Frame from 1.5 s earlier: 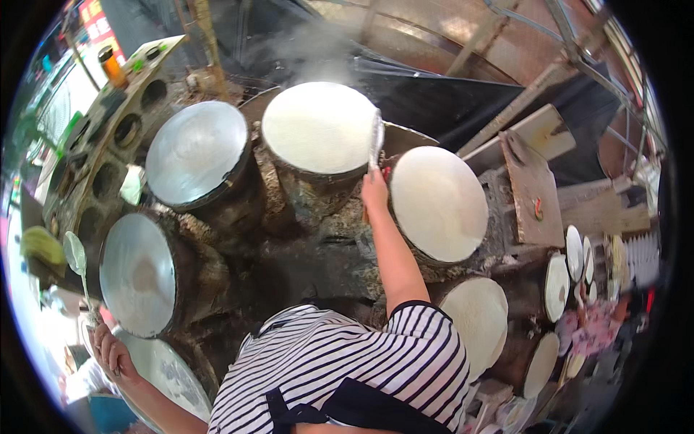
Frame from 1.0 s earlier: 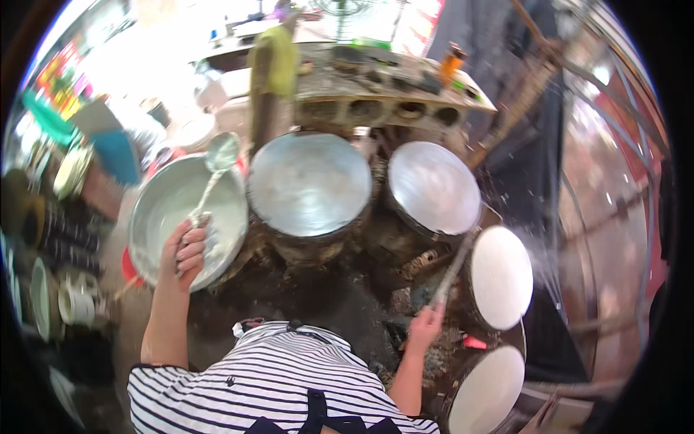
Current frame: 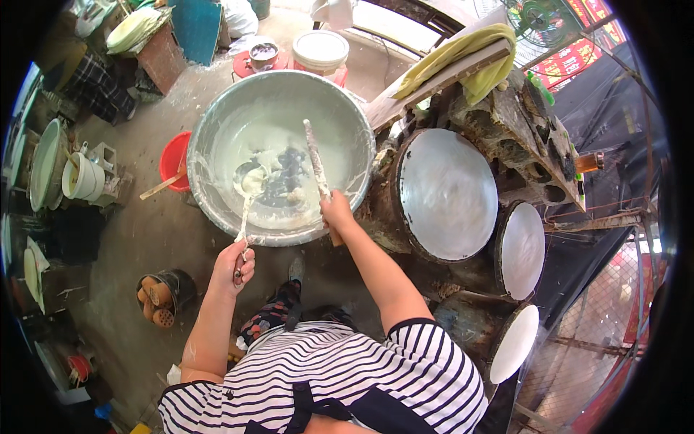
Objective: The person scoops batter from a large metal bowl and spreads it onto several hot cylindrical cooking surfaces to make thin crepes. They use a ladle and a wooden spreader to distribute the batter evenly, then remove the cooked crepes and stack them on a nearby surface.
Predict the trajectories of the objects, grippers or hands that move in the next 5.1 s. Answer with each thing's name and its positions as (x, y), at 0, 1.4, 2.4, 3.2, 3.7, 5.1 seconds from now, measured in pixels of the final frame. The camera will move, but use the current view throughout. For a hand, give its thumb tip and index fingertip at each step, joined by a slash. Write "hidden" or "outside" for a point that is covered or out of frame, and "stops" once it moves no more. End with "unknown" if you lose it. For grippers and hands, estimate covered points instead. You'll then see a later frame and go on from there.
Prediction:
metal ladle: (247, 202) (340, 176) (334, 176) (355, 198) (332, 195) (320, 206)
long flat wooden spreader: (321, 179) (485, 391) (484, 386) (491, 374) (408, 272) (319, 213)
left hand: (242, 242)/(250, 243) (327, 178)/(330, 184) (314, 181)/(312, 188) (350, 208)/(349, 210) (311, 213)/(314, 223) (316, 215)/(317, 211)
right hand: (321, 202)/(325, 197) (463, 397)/(467, 397) (463, 388)/(466, 392) (465, 376)/(466, 379) (398, 292)/(395, 285) outside

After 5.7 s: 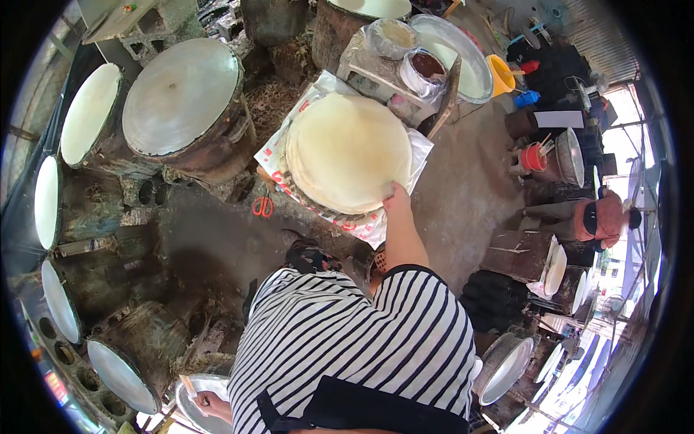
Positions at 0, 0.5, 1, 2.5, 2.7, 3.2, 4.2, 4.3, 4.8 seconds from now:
metal ladle: hidden hidden (244, 405) (243, 406) (239, 401) (217, 433) outside outside outside
long flat wooden spreader: (192, 391) (229, 392) (237, 396) (210, 397) (213, 393) (199, 413) (188, 433) (183, 406) outside
left hand: (193, 395)/(195, 398) (230, 410)/(231, 411) (239, 395)/(239, 392) (237, 394)/(240, 392) (234, 388)/(237, 387) (219, 425)/(220, 424) (250, 429)/(250, 427) outside/(252, 433) outside
right hand: (394, 179)/(393, 177) (325, 177)/(329, 187) (232, 385)/(238, 382) (205, 389)/(204, 386) (209, 387)/(210, 383) (192, 408)/(197, 406) (163, 402)/(168, 410) (172, 393)/(178, 397) (194, 422)/(200, 420)

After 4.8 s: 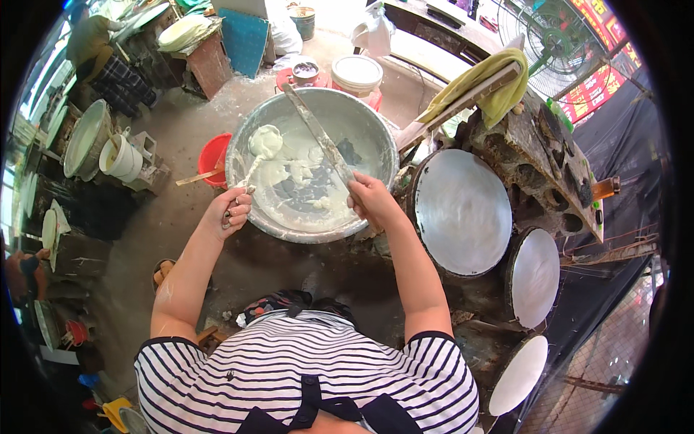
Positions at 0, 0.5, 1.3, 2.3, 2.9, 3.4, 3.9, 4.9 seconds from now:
metal ladle: (256, 163) (247, 163) (268, 140) (575, 300) (551, 299) (550, 286) (559, 267) (565, 253)
long flat wooden spreader: (329, 150) (319, 173) (383, 164) (526, 343) (518, 341) (529, 317) (537, 307) (542, 299)
left hand: (242, 187)/(237, 198) (228, 191)/(224, 201) (244, 168)/(242, 177) (564, 294)/(560, 295) (530, 308)/(528, 303) (528, 288)/(534, 281) (531, 279)/(536, 268) (539, 281)/(536, 280)
right hand: (350, 187)/(343, 185) (336, 198)/(331, 199) (380, 236)/(381, 221) (509, 356)/(503, 350) (501, 349)/(499, 349) (508, 327)/(512, 325) (517, 319)/(520, 317) (523, 312)/(524, 310)

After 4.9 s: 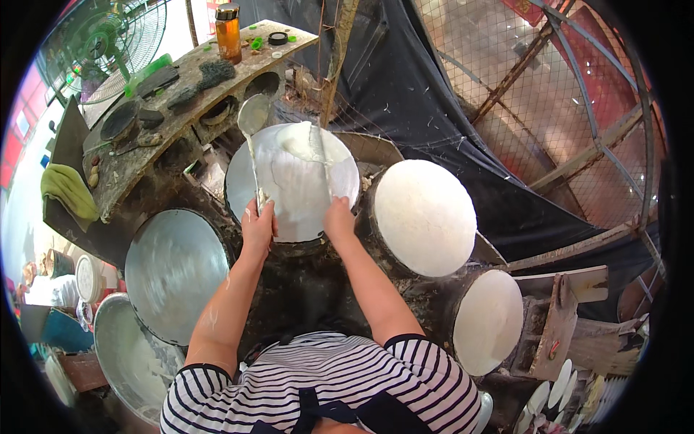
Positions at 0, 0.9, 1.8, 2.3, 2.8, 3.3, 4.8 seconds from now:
metal ladle: (252, 146) (230, 170) (202, 195) (191, 208) (187, 228) (180, 229) (235, 232)
long flat wooden spreader: (326, 171) (310, 156) (289, 152) (277, 150) (296, 195) (240, 237) (312, 245)
left hand: (272, 202)/(271, 205) (256, 223)/(256, 227) (240, 245)/(240, 250) (234, 258)/(235, 265) (228, 276)/(230, 282) (207, 285)/(208, 289) (252, 286)/(251, 293)
right hand: (330, 207)/(330, 201) (324, 183)/(322, 179) (330, 171)/(324, 168) (325, 159)/(316, 159) (350, 183)/(344, 180) (245, 254)/(241, 265) (317, 259)/(314, 277)

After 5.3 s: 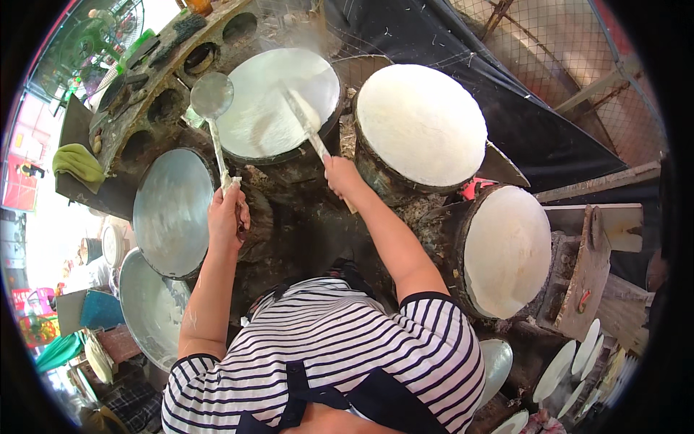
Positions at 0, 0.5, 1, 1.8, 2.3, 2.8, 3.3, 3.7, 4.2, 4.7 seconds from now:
metal ladle: (216, 135) (215, 133) (196, 131) (217, 123) (217, 124) (227, 118) (241, 90) (250, 99) (170, 103) (94, 226)
long flat wooden spreader: (317, 143) (314, 119) (319, 116) (331, 95) (317, 89) (316, 122) (297, 103) (271, 142) (295, 112) (303, 135)
left hand: (235, 184)/(237, 194) (235, 181)/(236, 190) (211, 181)/(212, 191) (225, 173)/(225, 183) (227, 174)/(228, 181) (234, 167)/(234, 176) (246, 133)/(242, 133) (248, 143)/(247, 139) (150, 126)/(147, 136) (93, 263)/(97, 275)
right hand: (323, 159)/(326, 180) (328, 148)/(334, 161) (342, 145)/(344, 132) (332, 127)/(337, 113) (339, 121)/(336, 108) (314, 163)/(326, 146) (309, 140)/(312, 123) (264, 171)/(275, 157) (300, 144)/(307, 132) (331, 173)/(330, 155)

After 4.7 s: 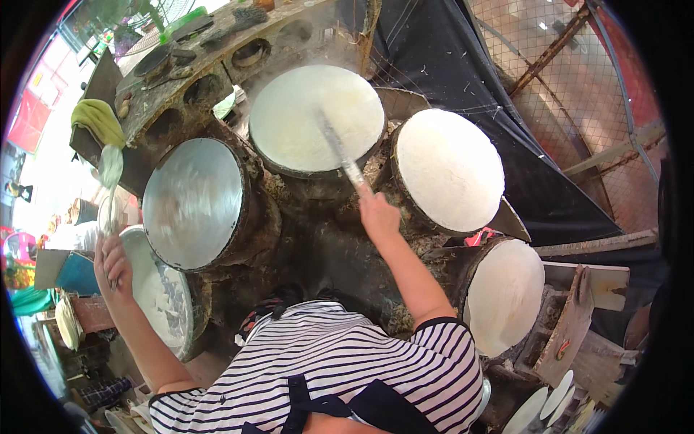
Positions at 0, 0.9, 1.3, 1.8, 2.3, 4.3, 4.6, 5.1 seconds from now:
metal ladle: (111, 195) (122, 292) (137, 305) (152, 317) (153, 318) (149, 312) (154, 295) (155, 293)
long flat wooden spreader: (344, 157) (205, 192) (151, 324) (167, 323) (164, 324) (167, 287) (163, 277) (172, 291)
thin round crepe: (504, 296) (504, 296) (504, 296) (503, 294) (548, 369) hidden hidden hidden
left hand: (100, 235)/(103, 249) (129, 305)/(135, 298) (141, 336)/(142, 326) (178, 323)/(183, 312) (179, 327)/(185, 321) (160, 317)/(165, 319) (170, 303)/(172, 306) (167, 297)/(168, 300)
right hand: (363, 200)/(365, 183) (227, 229)/(232, 218) (185, 320)/(190, 309) (476, 311)/(482, 307) (537, 416)/(537, 410) (181, 298)/(185, 296) (177, 284)/(180, 282) (185, 293)/(190, 291)

